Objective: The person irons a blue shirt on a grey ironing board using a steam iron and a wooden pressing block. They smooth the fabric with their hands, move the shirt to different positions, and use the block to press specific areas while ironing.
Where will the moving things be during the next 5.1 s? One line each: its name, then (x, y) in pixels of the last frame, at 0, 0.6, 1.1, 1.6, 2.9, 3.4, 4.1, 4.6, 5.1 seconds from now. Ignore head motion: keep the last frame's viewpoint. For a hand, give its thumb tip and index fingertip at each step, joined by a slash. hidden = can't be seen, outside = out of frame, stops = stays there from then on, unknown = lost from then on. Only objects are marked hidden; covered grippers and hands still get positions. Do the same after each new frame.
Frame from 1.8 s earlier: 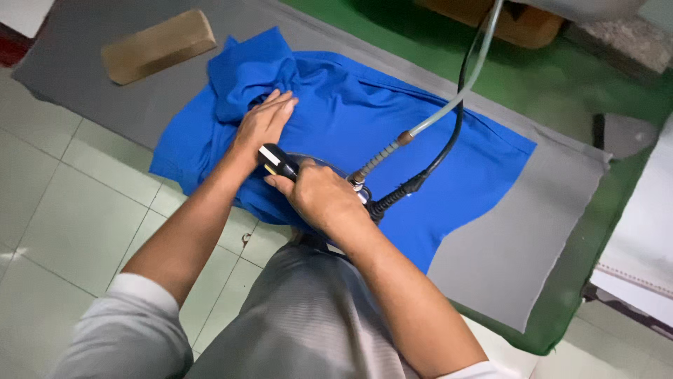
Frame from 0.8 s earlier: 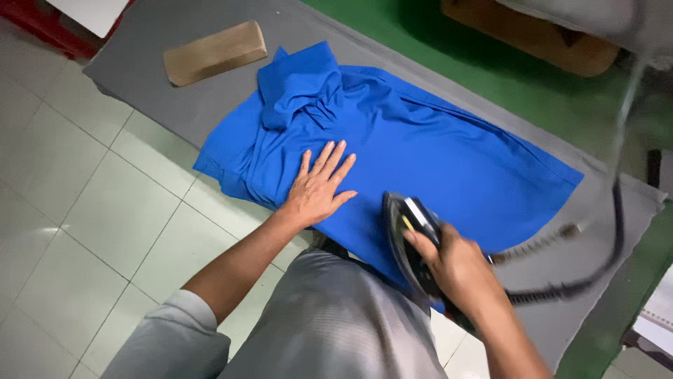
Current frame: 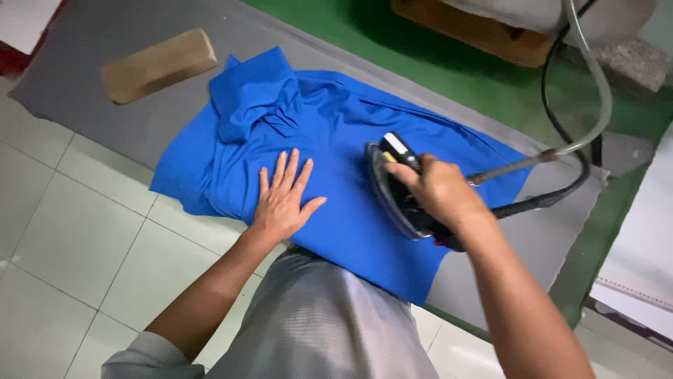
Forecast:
black steam iron: (410, 193) (571, 240) (458, 238) (525, 262) (491, 326) (509, 355) (588, 320) outside outside
wooden pressing block: (160, 66) (160, 66) (160, 66) (160, 66) (160, 66) (166, 68) (351, 205) (459, 243) (466, 247)
left hand: (325, 202)/(313, 164) (427, 318)/(448, 274) (421, 330)/(444, 289) (413, 334)/(434, 303) (478, 238)/(492, 236) (207, 92)/(206, 37) (359, 215)/(364, 180) (471, 263)/(489, 229) (468, 270)/(486, 236)
right hand: (392, 167)/(415, 180) (466, 222)/(477, 208) (413, 241)/(421, 235) (457, 247)/(463, 241) (431, 301)/(452, 307) (454, 314)/(471, 324) (493, 258)/(516, 270) (616, 251)/(586, 260) outside/(648, 196)

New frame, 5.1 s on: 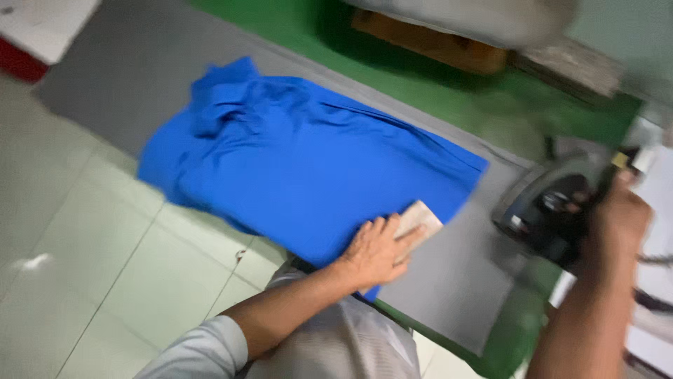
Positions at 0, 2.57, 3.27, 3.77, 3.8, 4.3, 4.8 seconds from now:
blue shirt: (305, 168) (271, 210) (291, 176) stops
black steam iron: (563, 207) (369, 130) (369, 130) (369, 130) (369, 130) (369, 130) (387, 197)
wooden pressing block: (405, 237) (144, 63) stops
left hand: (408, 260)/(424, 227) (144, 97)/(147, 87) (232, 158)/(225, 130) (262, 162)/(268, 149) (273, 163)/(277, 153) (298, 165)/(296, 136) (252, 168)/(245, 152)

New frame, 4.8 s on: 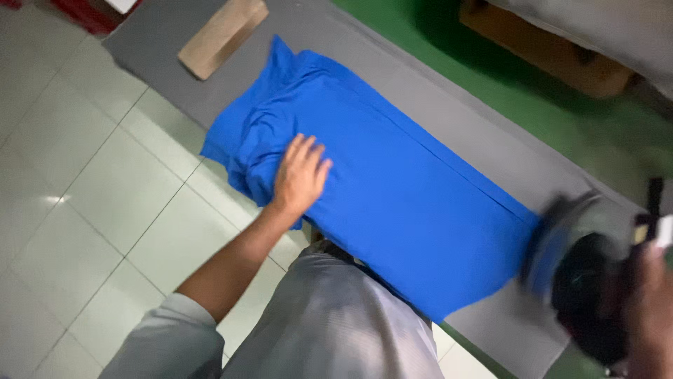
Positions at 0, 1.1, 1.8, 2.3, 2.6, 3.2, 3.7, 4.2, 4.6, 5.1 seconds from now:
black steam iron: (594, 274) (331, 160) (353, 137) (320, 102) (329, 109) (486, 216) (553, 261) (556, 275) (538, 279) (509, 277)
left hand: (334, 166)/(328, 148) (313, 138)/(315, 112) (329, 109)/(327, 84) (295, 124)/(294, 102) (295, 113)/(294, 91) (401, 247)/(410, 233) (452, 344)/(475, 333) (506, 373)/(543, 356) (417, 312)/(437, 311) (401, 224)/(410, 190)
right hand: (629, 246)/(602, 291) (334, 161)/(365, 179) (359, 122)/(382, 150) (298, 63)/(327, 95) (300, 74)/(325, 104) (449, 196)/(466, 217) (495, 237)/(510, 256) (491, 246)/(528, 253) (481, 255)/(507, 263) (450, 286)/(478, 288)

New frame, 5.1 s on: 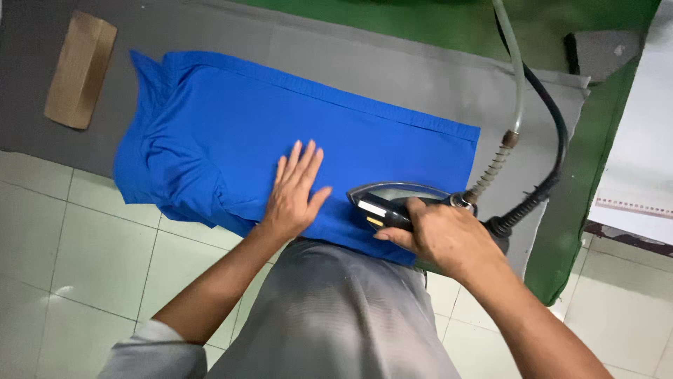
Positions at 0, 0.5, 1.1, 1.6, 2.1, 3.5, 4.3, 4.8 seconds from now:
black steam iron: (412, 211) (387, 185) (407, 212) (421, 230) (451, 216) (214, 124) (343, 172) (450, 216)
wooden pressing block: (80, 71) (80, 71) (80, 71) (80, 71) (80, 71) (80, 71) (247, 136) (344, 163)
left hand: (331, 192)/(325, 155) (395, 277)/(406, 273) (397, 285)/(406, 281) (338, 198)/(329, 155) (356, 204)/(346, 154) (75, 84)/(41, 66) (247, 140)/(228, 95) (360, 181)/(353, 138)
right hand: (386, 236)/(418, 225) (350, 179)/(388, 181) (381, 208)/(409, 210) (401, 244)/(428, 240) (443, 195)/(466, 209) (164, 101)/(214, 110) (321, 157)/(355, 167) (435, 197)/(460, 217)

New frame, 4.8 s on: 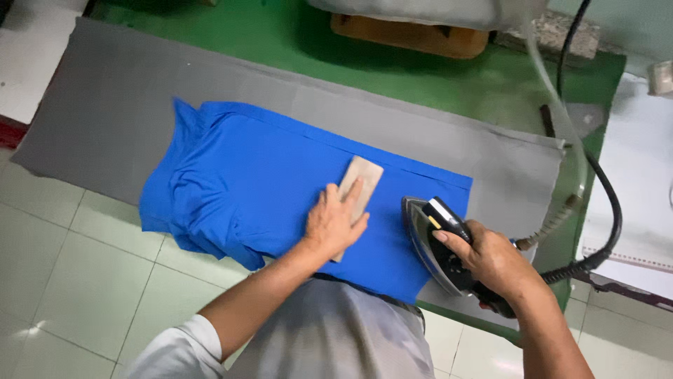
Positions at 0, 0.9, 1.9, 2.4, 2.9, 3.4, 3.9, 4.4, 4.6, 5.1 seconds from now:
blue shirt: (300, 195) (300, 195) (287, 203) (279, 194) (293, 190) (287, 192) (275, 189) (278, 186) (280, 187) (287, 183)
black steam iron: (447, 251) (542, 258) (290, 128) (289, 129) (464, 158) (262, 124) (267, 120) (244, 109) (247, 109) (267, 113)
wooden pressing block: (351, 202) (447, 256) (273, 206) stops
left hand: (366, 219)/(361, 181) (442, 277)/(457, 245) (200, 130)/(179, 125) (192, 100)/(181, 108) (195, 99)/(181, 105) (198, 98)/(186, 103) (193, 96)/(182, 102) (195, 94)/(181, 97) (196, 95)/(185, 97) (201, 94)/(188, 94)
right hand: (434, 233)/(456, 252) (554, 221)/(561, 260) (267, 110)/(300, 114) (265, 113)/(300, 123) (445, 151)/(476, 157) (245, 124)/(281, 121) (242, 105)/(276, 108) (210, 93)/(251, 97) (214, 93)/(254, 97) (238, 96)/(274, 99)

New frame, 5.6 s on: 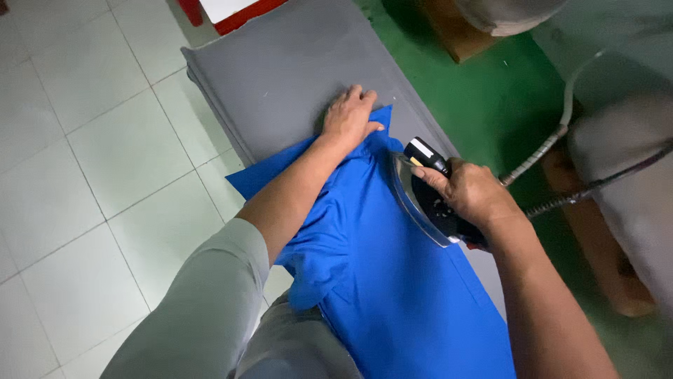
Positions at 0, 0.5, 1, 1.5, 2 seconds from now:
black steam iron: (433, 198) (437, 209) (421, 181) (438, 214) (489, 303)
left hand: (380, 127)/(371, 104) (382, 139)/(382, 131) (377, 145)/(386, 125) (386, 142)/(388, 124) (384, 141)/(387, 122)
right hand: (415, 172)/(443, 188) (426, 177)/(450, 194) (411, 148)/(435, 165) (428, 183)/(452, 202) (483, 288)/(507, 300)

